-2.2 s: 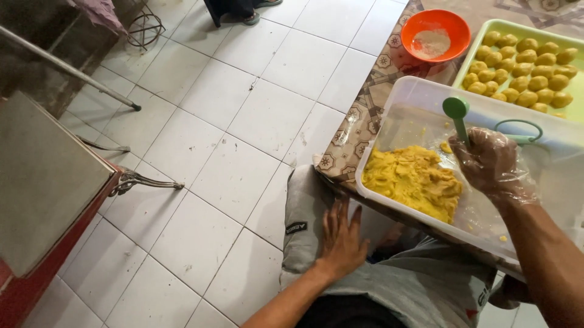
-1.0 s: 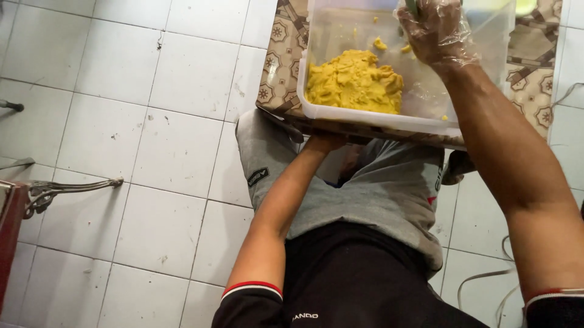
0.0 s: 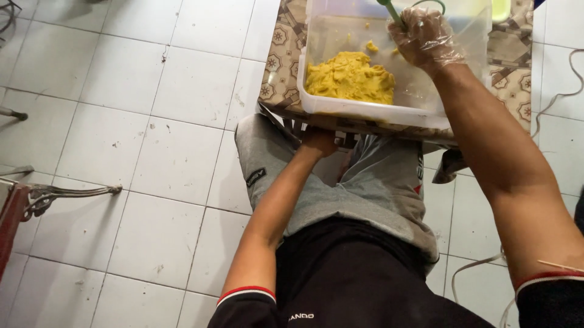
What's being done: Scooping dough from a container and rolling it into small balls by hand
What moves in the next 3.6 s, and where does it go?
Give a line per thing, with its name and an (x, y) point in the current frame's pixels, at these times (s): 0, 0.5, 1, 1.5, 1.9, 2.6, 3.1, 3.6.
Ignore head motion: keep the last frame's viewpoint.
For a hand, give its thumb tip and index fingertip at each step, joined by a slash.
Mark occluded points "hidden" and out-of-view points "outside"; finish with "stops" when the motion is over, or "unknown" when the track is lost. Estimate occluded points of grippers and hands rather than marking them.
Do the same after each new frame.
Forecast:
green measuring spoon: (391, 9) (359, 11) outside outside outside (365, 17) (363, 26) (365, 27)
small yellow dough ball: hidden hidden hidden hidden (395, 23) (390, 19) (385, 16) hidden
left hand: (343, 148)/(340, 147) (381, 82)/(379, 71) outside (374, 13)/(375, 13) (369, 17)/(370, 16) (361, 37)/(357, 33) (360, 46)/(355, 41) (360, 45)/(356, 38)
right hand: (394, 20)/(406, 31) (378, 17)/(386, 27) (373, 28)/(375, 17) (384, 25)/(385, 6) (387, 20)/(382, 20) (384, 11)/(403, 33) (374, 26)/outside (381, 16)/(402, 38)

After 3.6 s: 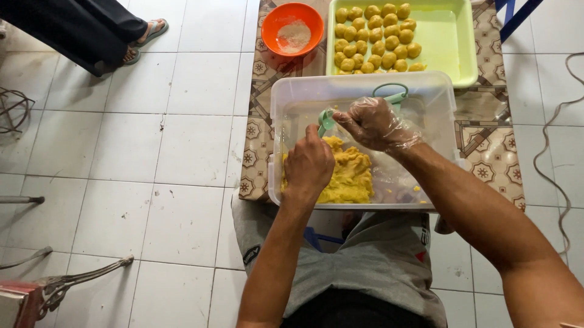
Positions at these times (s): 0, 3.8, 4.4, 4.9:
left hand: (321, 144)/(318, 133) (316, 143)/(313, 137) (320, 146)/(315, 145) (325, 149)/(317, 148)

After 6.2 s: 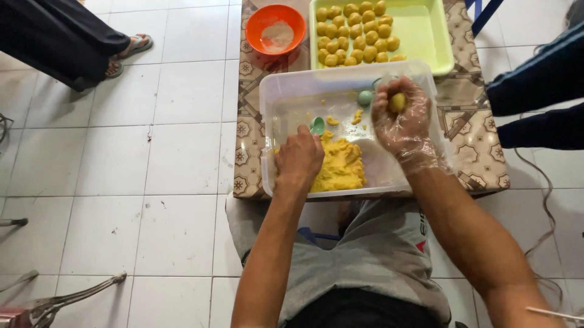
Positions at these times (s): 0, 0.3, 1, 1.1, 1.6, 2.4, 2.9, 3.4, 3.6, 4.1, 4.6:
small yellow dough ball: (397, 102) (399, 105) (407, 110) (395, 116) (391, 128) (384, 146) (365, 130) hidden hidden hidden (387, 147)
right hand: (401, 77)/(391, 87) (409, 80)/(392, 91) (438, 83)/(409, 85) (425, 94)/(400, 89) (409, 104)/(414, 138) (385, 116)/(384, 135) (388, 123)/(362, 120) (386, 125)/(389, 155) (384, 125)/(387, 153) (380, 126)/(383, 147) (390, 118)/(389, 137)

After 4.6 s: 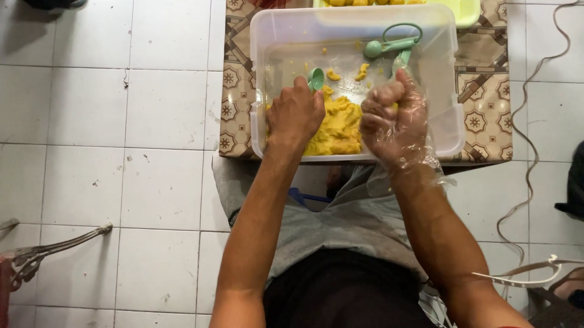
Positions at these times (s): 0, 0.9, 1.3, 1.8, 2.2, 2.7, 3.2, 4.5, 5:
small yellow dough ball: (394, 107) (377, 85) (393, 93) (394, 85) (395, 79) (386, 82) (382, 67) hidden hidden
right hand: (402, 72)/(399, 94) (409, 61)/(379, 58) (394, 60)/(396, 75) (401, 57)/(403, 95) (425, 60)/(396, 54) (403, 57)/(384, 52) (397, 57)/(379, 51) (356, 21)/(358, 18) (359, 18)/(358, 9)

